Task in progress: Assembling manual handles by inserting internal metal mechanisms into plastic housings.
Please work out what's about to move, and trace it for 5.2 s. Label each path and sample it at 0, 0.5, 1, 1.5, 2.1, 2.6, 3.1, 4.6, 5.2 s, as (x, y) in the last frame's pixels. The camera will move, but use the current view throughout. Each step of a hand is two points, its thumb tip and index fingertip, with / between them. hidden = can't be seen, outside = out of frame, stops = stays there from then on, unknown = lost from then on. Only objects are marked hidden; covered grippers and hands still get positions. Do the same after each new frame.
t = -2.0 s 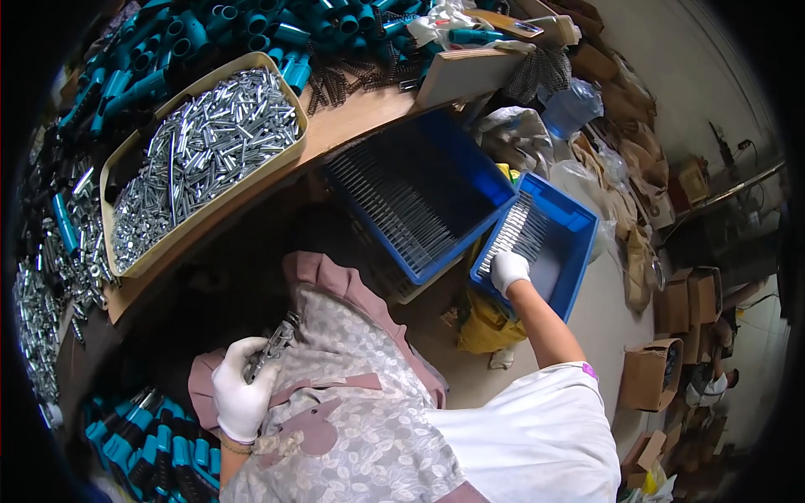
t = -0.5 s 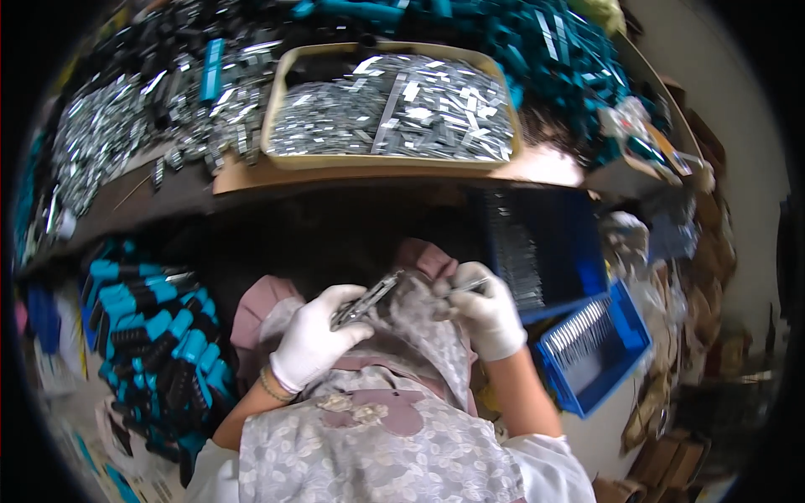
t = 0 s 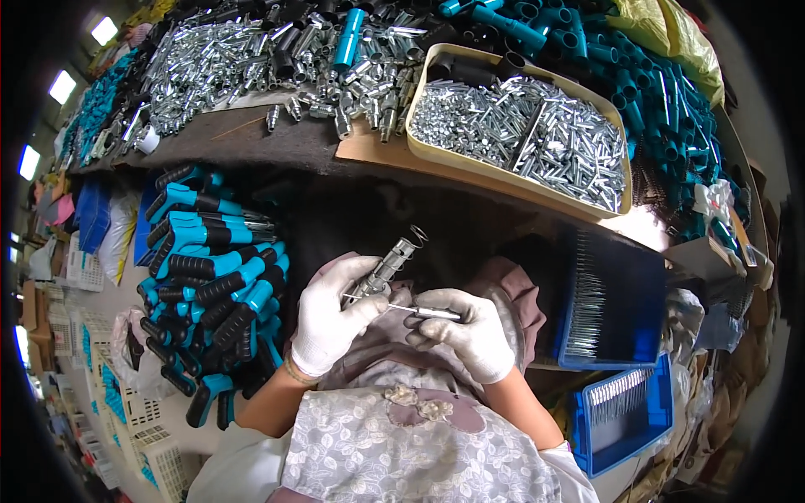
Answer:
cylindrical metal mechanism with spring: (385, 269) (389, 296) (405, 328) (407, 335) (412, 313) (404, 309) (390, 303) (406, 289) (385, 332)
thin metal plunger rod: (428, 312) (460, 297) (481, 316) (464, 328) hidden hidden hidden hidden hidden
teal plastic housing: hidden hidden hidden hidden hidden hidden hidden (493, 226) (438, 329)
left hand: (381, 302)/(376, 270) (385, 321)/(380, 282) (397, 341)/(402, 312) (397, 349)/(402, 324) (407, 328)/(407, 302) (399, 322)/(397, 299) (385, 321)/(382, 297) (394, 309)/(392, 278) (406, 356)/(411, 315)
right hand: (426, 322)/(415, 300) (476, 304)/(471, 295) (479, 329)/(477, 317) (440, 341)/(454, 317) (458, 339)/(460, 305) (464, 334)/(456, 294) (643, 143)/(643, 144) (521, 250)/(515, 206) (451, 346)/(443, 309)

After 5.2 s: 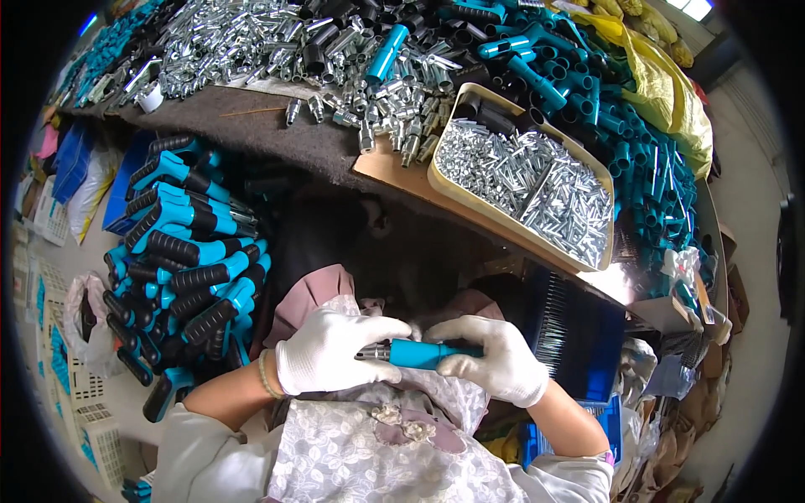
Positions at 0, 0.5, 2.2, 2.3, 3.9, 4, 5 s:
teal plastic housing: (428, 355) (404, 385) (402, 337) (402, 338) (389, 308) (390, 309) (395, 314)
left hand: (394, 377)/(405, 339) (412, 406)/(432, 360) (404, 350)/(409, 323) (404, 350)/(410, 323) (386, 319)/(409, 286) (386, 319)/(411, 287) (377, 327)/(400, 297)
right hand: (440, 371)/(434, 336) (415, 382)/(405, 344) (430, 327)/(430, 321) (430, 327)/(430, 322) (396, 312)/(409, 305) (397, 313)/(412, 305) (399, 317)/(403, 318)

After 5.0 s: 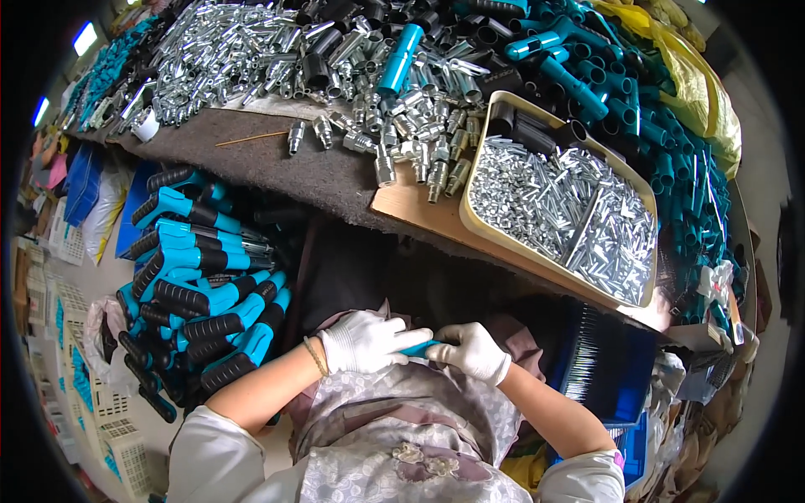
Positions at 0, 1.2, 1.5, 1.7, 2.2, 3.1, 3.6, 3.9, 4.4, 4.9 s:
cylindrical metal mechanism with spring: hidden (424, 367) (436, 372) (421, 378) (403, 411) (456, 359) (446, 362) (422, 366) hidden hidden
teal plastic housing: (423, 348) (475, 368) (495, 371) (475, 377) (456, 408) (449, 359) (438, 363) (415, 368) (426, 364) (431, 372)
left hand: (404, 363)/(428, 332) (418, 384)/(442, 353) (421, 387)/(438, 360) (431, 396)/(449, 356) (433, 430)/(459, 386) (430, 388)/(445, 337) (422, 392)/(434, 344) (399, 394)/(407, 349) (423, 380)/(437, 339) (423, 387)/(440, 351)
right hand: (426, 351)/(431, 350) (486, 382)/(483, 364) (507, 390)/(507, 367) (488, 392)/(486, 371) (466, 425)/(466, 399) (549, 191)/(543, 186) (547, 191)/(546, 185) (531, 253)/(531, 239) (464, 376)/(461, 365) (463, 370)/(468, 348)

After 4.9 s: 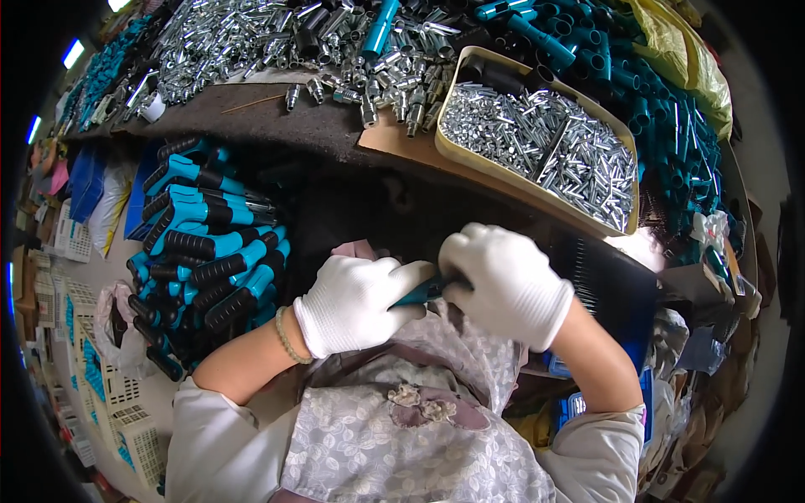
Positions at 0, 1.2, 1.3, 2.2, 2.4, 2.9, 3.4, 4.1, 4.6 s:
cylindrical metal mechanism with spring: hidden (432, 271) (430, 266) hidden hidden hidden (354, 324) (445, 292) (412, 252)
teal plastic housing: (420, 293) (428, 270) (426, 264) (407, 281) (398, 288) (396, 302) (414, 319) (436, 292) (419, 249)
left hand: (414, 310)/(427, 271) (412, 298)/(417, 251) (408, 293)/(411, 241) (418, 308)/(415, 223) (417, 313)/(415, 230) (417, 336)/(429, 306) (386, 346)/(396, 307) (422, 319)/(428, 277) (405, 281)/(402, 249)
right hand: (452, 291)/(455, 269) (513, 118)/(510, 114) (491, 155)/(484, 156) (444, 287)/(420, 255) (437, 288)/(409, 265) (434, 305)/(401, 281) (429, 341)/(430, 305) (489, 125)/(495, 119) (508, 119)/(514, 117)

